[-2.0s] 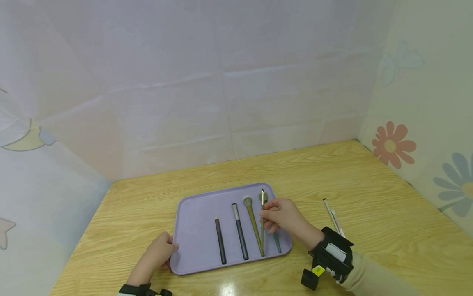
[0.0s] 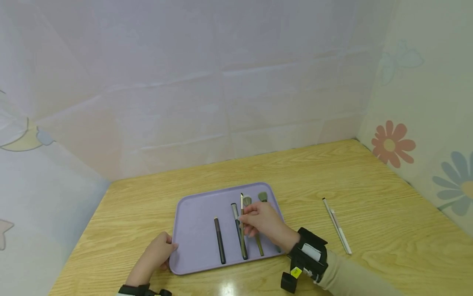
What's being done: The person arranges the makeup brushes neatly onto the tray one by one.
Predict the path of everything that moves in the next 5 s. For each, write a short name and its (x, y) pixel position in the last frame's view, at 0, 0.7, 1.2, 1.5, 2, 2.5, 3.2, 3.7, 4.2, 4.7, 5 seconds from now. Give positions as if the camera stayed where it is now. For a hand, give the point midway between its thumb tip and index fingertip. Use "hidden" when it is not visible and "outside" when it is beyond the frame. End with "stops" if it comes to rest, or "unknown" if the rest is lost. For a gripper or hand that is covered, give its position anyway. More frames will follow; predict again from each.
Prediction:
thin olive-green makeup brush: (242, 224) (236, 227) (228, 230) (226, 231) (222, 232) (217, 233) (213, 235) (211, 235) (209, 237) stops
right hand: (244, 217) (238, 221) (231, 224) (228, 225) (225, 226) (220, 229) (215, 231) (213, 231) (211, 233) (211, 234) (215, 238)

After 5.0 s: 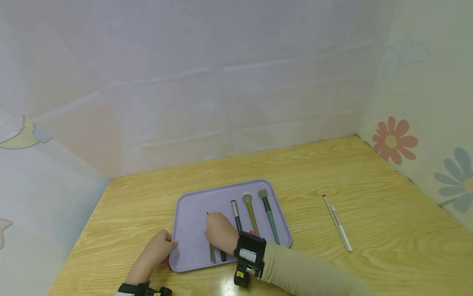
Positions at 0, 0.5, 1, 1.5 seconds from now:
right hand: (214, 236) (213, 233) (213, 232) (218, 227)

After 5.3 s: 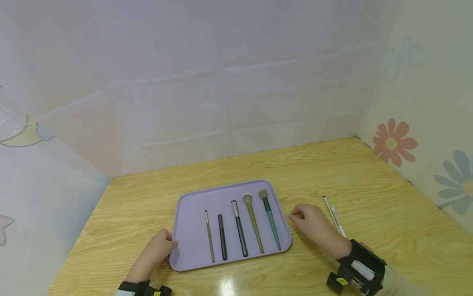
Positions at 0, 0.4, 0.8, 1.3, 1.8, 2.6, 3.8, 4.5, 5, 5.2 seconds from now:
right hand: (295, 220) (301, 221) (307, 220) (314, 221) (321, 222) (330, 224) (343, 227) (343, 228) (345, 227) (346, 223)

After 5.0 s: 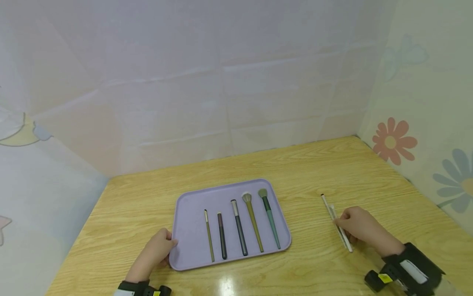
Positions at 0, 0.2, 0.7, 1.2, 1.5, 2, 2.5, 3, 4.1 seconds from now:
white makeup brush: (342, 229) (343, 225) (340, 221) (331, 217) (327, 217) (320, 216) (314, 214) (308, 214) (295, 213)
right hand: (345, 226) (346, 222) (343, 218) (337, 212) (333, 212) (325, 210) (320, 210) (313, 210) (299, 210)

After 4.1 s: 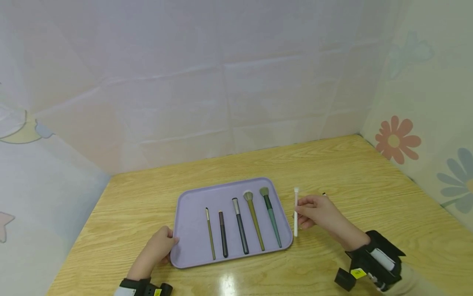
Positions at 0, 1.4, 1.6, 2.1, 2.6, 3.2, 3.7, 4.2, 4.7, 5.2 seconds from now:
white makeup brush: (296, 212) (274, 214) (272, 214) (268, 215) (264, 216) (259, 217) (253, 217) (247, 219) (240, 222) (234, 225)
right hand: (301, 208) (278, 211) (276, 211) (271, 211) (267, 212) (262, 214) (256, 214) (250, 216) (243, 219) (238, 222)

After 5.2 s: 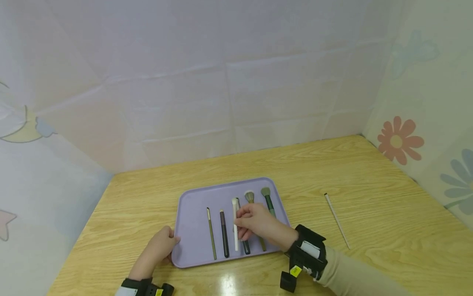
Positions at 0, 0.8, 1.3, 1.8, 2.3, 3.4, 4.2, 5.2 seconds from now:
white makeup brush: (235, 224) (227, 227) (221, 228) (216, 230) (211, 232) (203, 236) (202, 240) (202, 236)
right hand: (239, 222) (230, 223) (223, 226) (218, 228) (212, 231) (205, 235) (207, 236) unknown

